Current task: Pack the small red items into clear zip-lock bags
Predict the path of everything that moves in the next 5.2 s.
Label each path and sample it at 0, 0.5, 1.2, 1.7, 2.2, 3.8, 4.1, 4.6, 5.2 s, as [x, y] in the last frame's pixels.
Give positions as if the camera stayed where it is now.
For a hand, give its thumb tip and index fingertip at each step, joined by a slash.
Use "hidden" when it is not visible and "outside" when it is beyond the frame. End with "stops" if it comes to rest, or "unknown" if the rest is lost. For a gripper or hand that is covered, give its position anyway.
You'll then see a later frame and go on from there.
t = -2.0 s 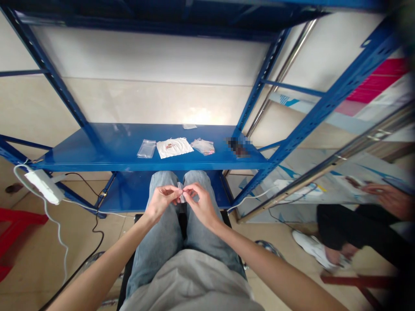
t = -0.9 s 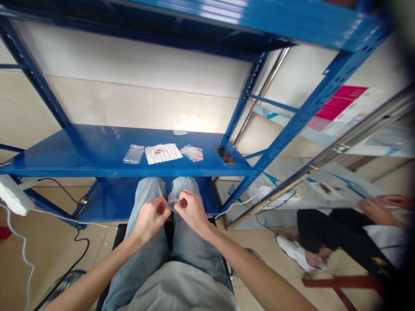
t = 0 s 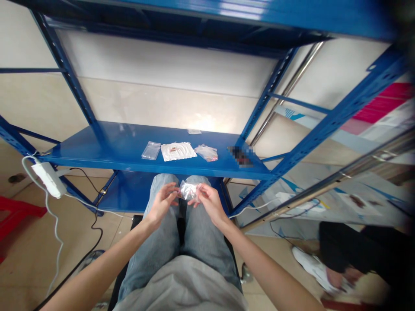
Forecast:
small clear zip-lock bag: [188, 191] [188, 192] [180, 174] [176, 138] [181, 136] [174, 126] [148, 142] [145, 149] [145, 150]
left hand: [179, 190]/[177, 184] [183, 194]/[182, 190] [175, 180]/[172, 179] [173, 140]/[171, 141] [177, 136]/[178, 137] [171, 123]/[169, 123] [155, 142]/[150, 143] [152, 153]/[148, 161] [174, 179]/[177, 192]
right hand: [194, 188]/[193, 190] [195, 189]/[194, 187] [207, 184]/[202, 175] [201, 194]/[192, 176] [201, 194]/[191, 178] [201, 194]/[191, 183] [200, 195]/[190, 184] [213, 165]/[212, 153] [217, 162]/[219, 147]

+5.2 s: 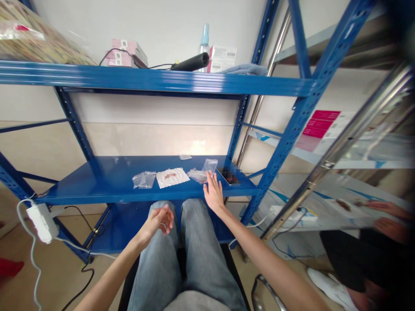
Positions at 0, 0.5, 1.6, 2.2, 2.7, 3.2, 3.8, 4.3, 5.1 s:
small clear zip-lock bag: [209, 167] [174, 208] [185, 222] [183, 227] [183, 227] [182, 230] [181, 225] [170, 220] [173, 215]
left hand: [170, 204]/[173, 218] [171, 210]/[170, 213] [182, 221]/[183, 226] [184, 224]/[185, 229] [183, 226]/[183, 233] [180, 231]/[180, 236] [179, 229]/[179, 235] [170, 218]/[172, 222] [169, 208]/[170, 213]
right hand: [207, 184]/[207, 171] [181, 233]/[172, 218] [185, 217]/[184, 222] [182, 222]/[183, 225] [182, 224]/[183, 228] [184, 228]/[184, 230] [186, 227]/[181, 217] [184, 220]/[183, 208] [184, 219]/[182, 219]

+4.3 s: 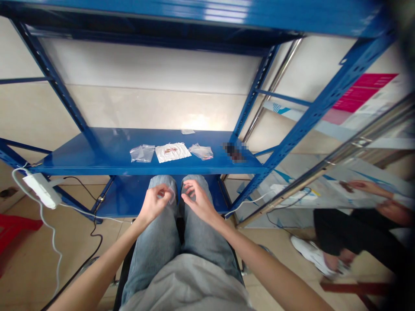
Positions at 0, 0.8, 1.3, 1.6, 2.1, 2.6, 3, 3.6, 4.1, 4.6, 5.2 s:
small clear zip-lock bag: [170, 195] [173, 190] [187, 148] [180, 138] [172, 142] [170, 136] [138, 151] hidden hidden hidden hidden
small clear zip-lock bag: hidden hidden hidden hidden hidden hidden hidden [203, 152] [198, 150] [182, 203] [182, 205]
left hand: [169, 193]/[171, 197] [168, 183]/[170, 189] [168, 184]/[168, 187] [171, 198]/[176, 198] [169, 195]/[172, 197] [168, 193]/[171, 196] [167, 195]/[170, 197] [167, 195]/[170, 197] [170, 190]/[173, 190] [177, 196]/[176, 201] [183, 201]/[182, 206]
right hand: [184, 195]/[184, 184] [184, 195]/[182, 194] [189, 151]/[191, 153] [184, 142]/[183, 142] [178, 142]/[175, 141] [175, 130]/[172, 131] [149, 153]/[140, 152] [204, 150]/[204, 147] [203, 150]/[201, 151] [185, 200]/[185, 194] [184, 199]/[182, 195]

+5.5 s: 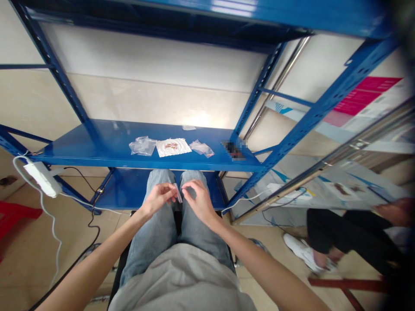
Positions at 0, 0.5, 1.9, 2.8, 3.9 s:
small clear zip-lock bag: [178, 194] [178, 198] [177, 193] [180, 186] [176, 182]
left hand: [180, 189]/[178, 194] [179, 193]/[180, 197] [173, 193]/[172, 195] [177, 194]/[174, 201] [168, 177]/[170, 187]
right hand: [184, 190]/[182, 189] [180, 196]/[178, 197] [184, 194]/[182, 182] [189, 182]/[189, 188] [184, 188]/[183, 187]

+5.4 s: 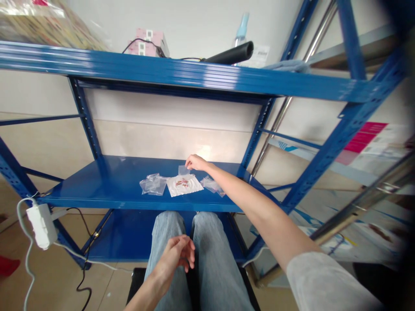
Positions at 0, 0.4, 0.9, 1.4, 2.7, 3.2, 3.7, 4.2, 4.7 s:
small clear zip-lock bag: [184, 171] [175, 160] [147, 181] hidden hidden hidden hidden hidden hidden
small clear zip-lock bag: hidden hidden hidden [213, 184] [193, 246] [196, 251] [196, 254] [197, 256] [195, 253]
left hand: [191, 234]/[194, 248] [191, 234]/[194, 248] [190, 234]/[194, 248] [193, 237]/[195, 251] [199, 246]/[196, 253] [201, 248]/[200, 252] [203, 252]/[200, 259] [202, 250]/[199, 258] [200, 246]/[197, 254]
right hand: [188, 170]/[185, 168] [180, 156]/[179, 157] [151, 187]/[148, 181] [213, 184]/[213, 178] [202, 242]/[201, 241] [198, 252]/[192, 242] [197, 249]/[195, 254] [198, 249]/[194, 253] [197, 249]/[190, 247]

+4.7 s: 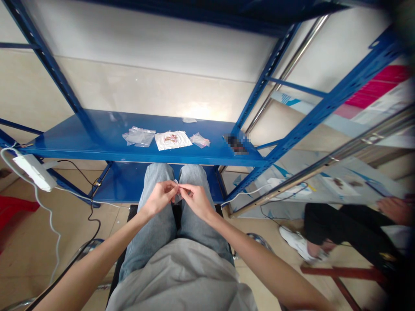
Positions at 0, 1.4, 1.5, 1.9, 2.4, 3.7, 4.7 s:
small clear zip-lock bag: [178, 191] [181, 195] [180, 196] [181, 197] [180, 196] [177, 183] [179, 182]
left hand: [182, 186]/[180, 192] [182, 193]/[180, 198] [180, 196]/[179, 200] [177, 198]/[175, 201] [177, 194]/[176, 197] [173, 184]/[175, 188] [171, 175]/[169, 181]
right hand: [179, 189]/[174, 188] [181, 191]/[180, 195] [182, 194]/[180, 196] [185, 196]/[184, 198] [184, 194]/[183, 196] [187, 180]/[185, 176] [182, 189]/[183, 186]

